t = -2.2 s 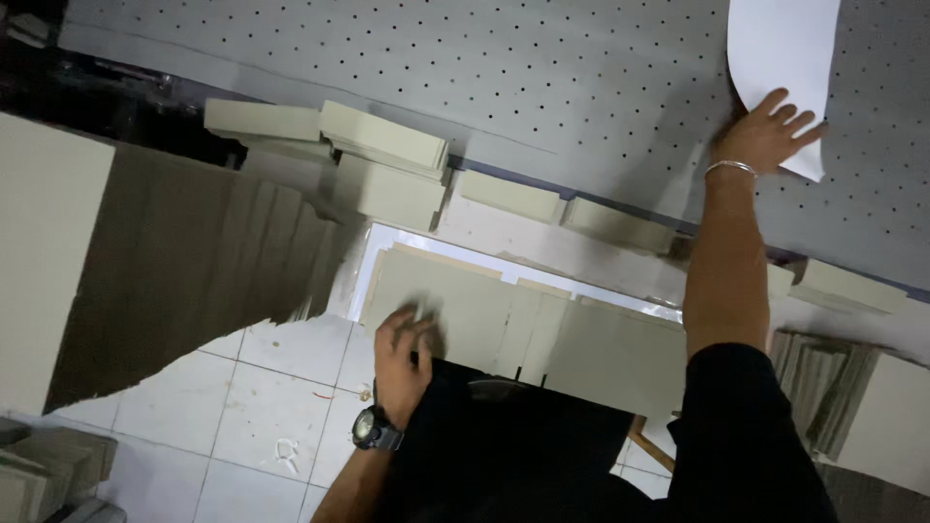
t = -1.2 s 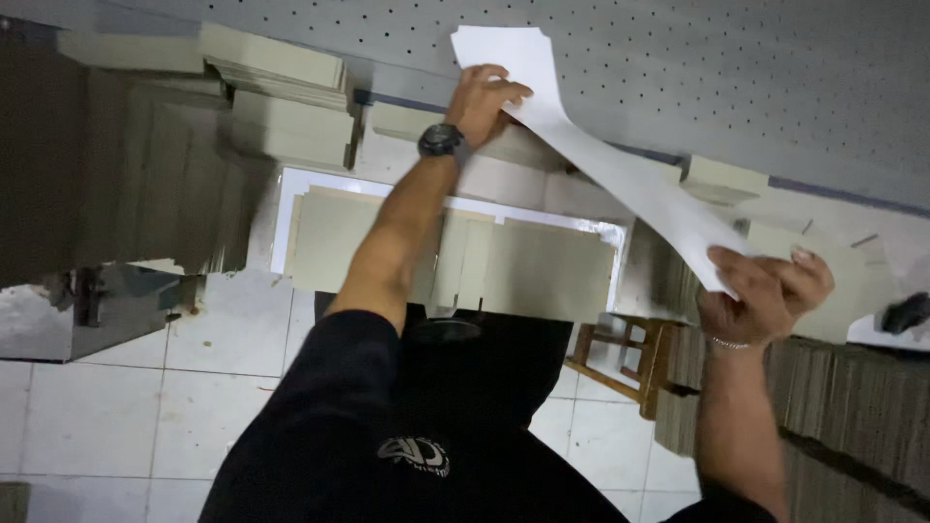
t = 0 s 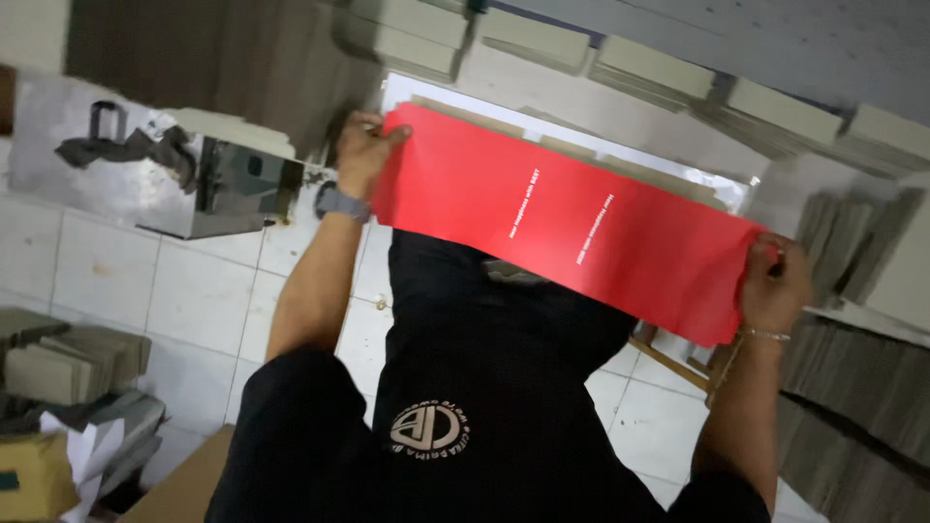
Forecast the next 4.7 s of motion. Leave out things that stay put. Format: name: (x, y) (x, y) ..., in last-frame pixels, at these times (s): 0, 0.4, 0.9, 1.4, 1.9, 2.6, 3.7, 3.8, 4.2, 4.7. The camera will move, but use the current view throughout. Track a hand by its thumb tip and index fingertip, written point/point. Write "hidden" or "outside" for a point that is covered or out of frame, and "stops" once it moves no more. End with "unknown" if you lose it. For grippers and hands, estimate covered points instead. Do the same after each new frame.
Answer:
red and white cover sheet: (564, 218) (560, 211) (557, 203) (550, 199) (551, 197) (554, 193) stops
left hand: (408, 130)/(383, 124) (414, 124)/(393, 119) (406, 120)/(393, 115) (387, 113)/(391, 110) (400, 113)/(391, 109) (433, 112)/(398, 88) (508, 151)/(501, 106) stops
right hand: (768, 244)/(763, 239) (752, 229)/(751, 225) (741, 222)/(740, 218) (719, 212)/(728, 211) (716, 207)/(724, 204) (670, 180)/(718, 178) (684, 202)/(730, 193) (600, 183)/(643, 161) (522, 169)/(560, 136) (525, 177)/(564, 147)

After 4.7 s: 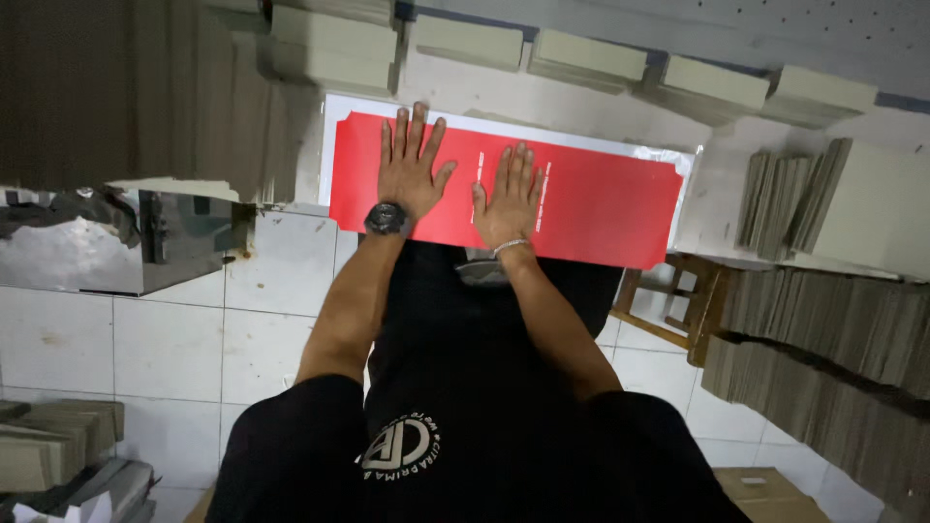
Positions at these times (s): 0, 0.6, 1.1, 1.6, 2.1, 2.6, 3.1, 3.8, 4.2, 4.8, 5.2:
red and white cover sheet: (506, 189) (507, 189) (590, 109) outside outside outside hidden hidden hidden hidden hidden
large grey cardboard panel: hidden hidden (477, 119) outside outside outside hidden hidden hidden hidden hidden
large grey cardboard panel: hidden hidden (729, 161) outside outside outside hidden hidden hidden hidden hidden
narrow grey cardboard strip: hidden hidden (594, 134) outside outside outside hidden hidden hidden hidden hidden
narrow grey cardboard strip: hidden hidden (630, 141) outside outside outside hidden hidden hidden hidden hidden
narrow grey cardboard strip: hidden hidden hidden (462, 57) (477, 49) (491, 39) (504, 192) (504, 189) (505, 175) (510, 180) (510, 180)
narrow grey cardboard strip: hidden hidden hidden (566, 72) (565, 59) (583, 55) (528, 194) (530, 194) (531, 181) (539, 185) (539, 185)
left hand: (456, 163)/(444, 119) (359, 220)/(383, 182) (347, 102)/(341, 87) unknown
right hand: (475, 185)/(508, 149) (610, 238)/(638, 208) (769, 177)/(793, 158) (889, 21)/(923, 12) (596, 81)/(615, 35) (597, 80)/(622, 43) (521, 218)/(539, 194) (520, 208)/(528, 177) (525, 181)/(534, 149) (834, 304)/(884, 293) (851, 291)/outside

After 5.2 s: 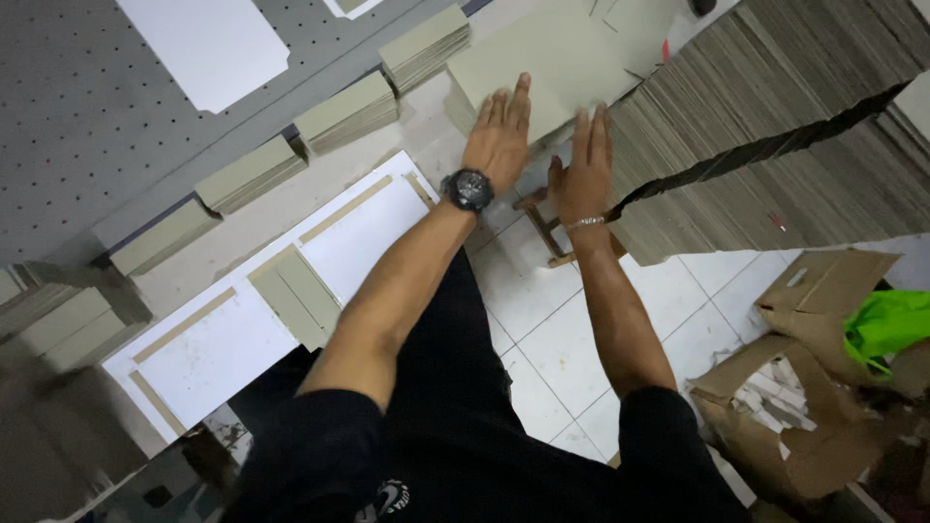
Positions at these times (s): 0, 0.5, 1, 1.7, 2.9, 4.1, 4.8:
large grey cardboard panel: (545, 73) (533, 142) (351, 289) (192, 371) (219, 361) (194, 369) (167, 387)
large grey cardboard panel: hidden hidden (388, 225) (378, 250) (338, 265) (358, 251) (353, 260)
left hand: (523, 134)/(529, 95) (502, 199)/(464, 127) (294, 265)/(297, 258) (195, 424)/(191, 420) (228, 403)/(236, 409) (239, 336)/(196, 332) (248, 322)/(231, 311)
right hand: (562, 158)/(583, 113) (566, 183)/(564, 164) (417, 271)/(409, 277) (408, 274)/(417, 265) (282, 350)/(284, 324) (338, 267)/(348, 227) (330, 266)/(317, 263)

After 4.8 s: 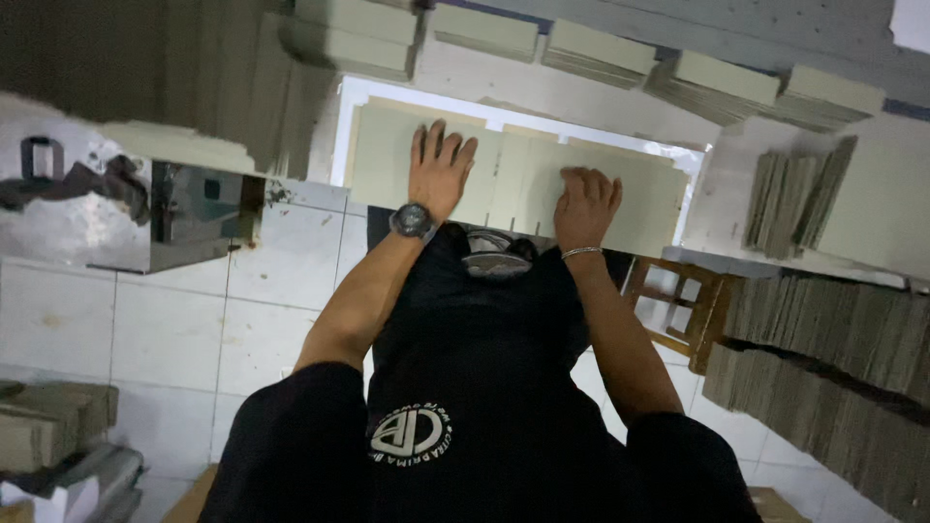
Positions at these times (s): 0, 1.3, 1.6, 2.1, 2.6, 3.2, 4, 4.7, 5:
red and white cover sheet: hidden outside outside outside outside (660, 91) (587, 166) (528, 192) (527, 188)
left hand: (475, 160)/(476, 140) (439, 120)/(448, 104) (434, 117)/(446, 104) (437, 125)/(448, 109) (487, 97)/(465, 52) (493, 43)/outside (400, 77)/(386, 53) (381, 115)/(356, 111) (383, 115)/(355, 109)
right hand: (569, 183)/(567, 171) outside outside outside outside (752, 176)/(844, 157) (812, 230)/(848, 193) (703, 231)/(700, 195) (702, 228)/(700, 193)

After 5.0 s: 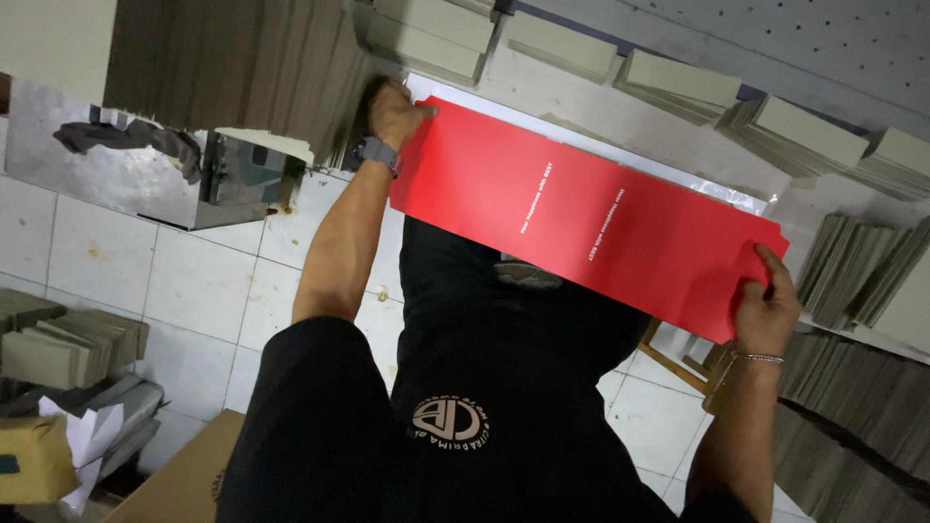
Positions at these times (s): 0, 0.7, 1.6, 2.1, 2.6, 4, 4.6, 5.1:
red and white cover sheet: (575, 212) (574, 211) (573, 204) (574, 200) (574, 200) (574, 200) (566, 200) (607, 179)
left hand: (439, 112)/(412, 102) (429, 105)/(409, 105) (421, 107)/(395, 89) (511, 147)/(504, 100) (501, 142)/(502, 103) (511, 148)/(504, 101) (436, 210)/(460, 177) (409, 111)/(422, 110)
right hand: (755, 285)/(760, 248) (739, 273)/(749, 239) (718, 255)/(731, 229) (724, 259)/(751, 220) (508, 176)/(538, 140) (534, 178)/(578, 147) (669, 281)/(681, 259) (779, 250)/(789, 247)

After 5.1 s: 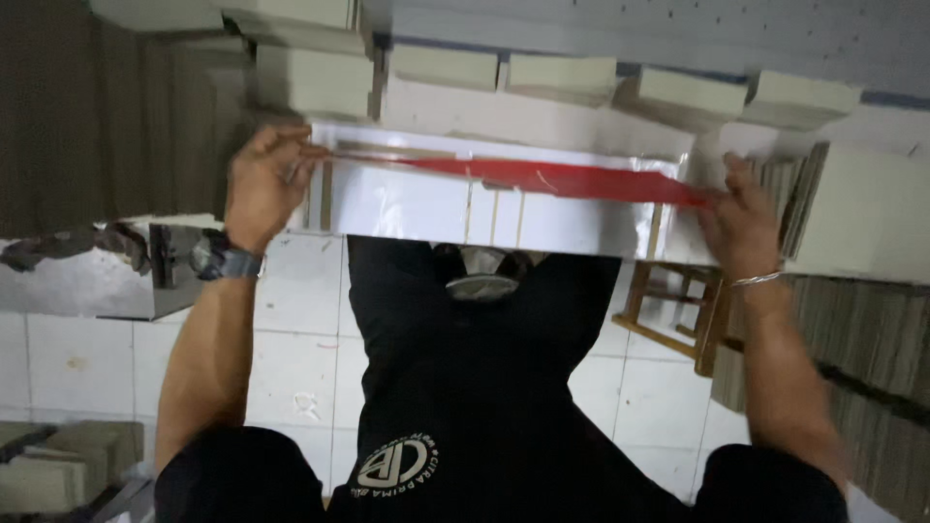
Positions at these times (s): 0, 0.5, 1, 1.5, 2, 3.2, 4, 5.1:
red and white cover sheet: (516, 176) outside stops
narrow grey cardboard strip: (445, 64) (445, 64) (460, 42) (468, 76) (481, 216) (488, 200) (499, 206) (499, 206)
narrow grey cardboard strip: (561, 73) (561, 73) (553, 44) (560, 59) (528, 206) (515, 203) (524, 207) (524, 207)
large grey cardboard panel: hidden hidden hidden hidden (875, 207) (875, 207) (875, 207) (872, 348)
left hand: (310, 157)/(322, 153) outside (446, 54)/(455, 14) (467, 113)/(426, 57) (502, 229)/(482, 191) (478, 261)/(491, 192) (697, 247)/(744, 196) (820, 295)/(905, 230)
right hand: (700, 202)/(707, 197) outside (581, 52)/(578, 27) (590, 75)/(592, 42) (520, 237)/(540, 211) (504, 210)/(515, 182) (838, 277)/(887, 237) (807, 390)/(897, 378)

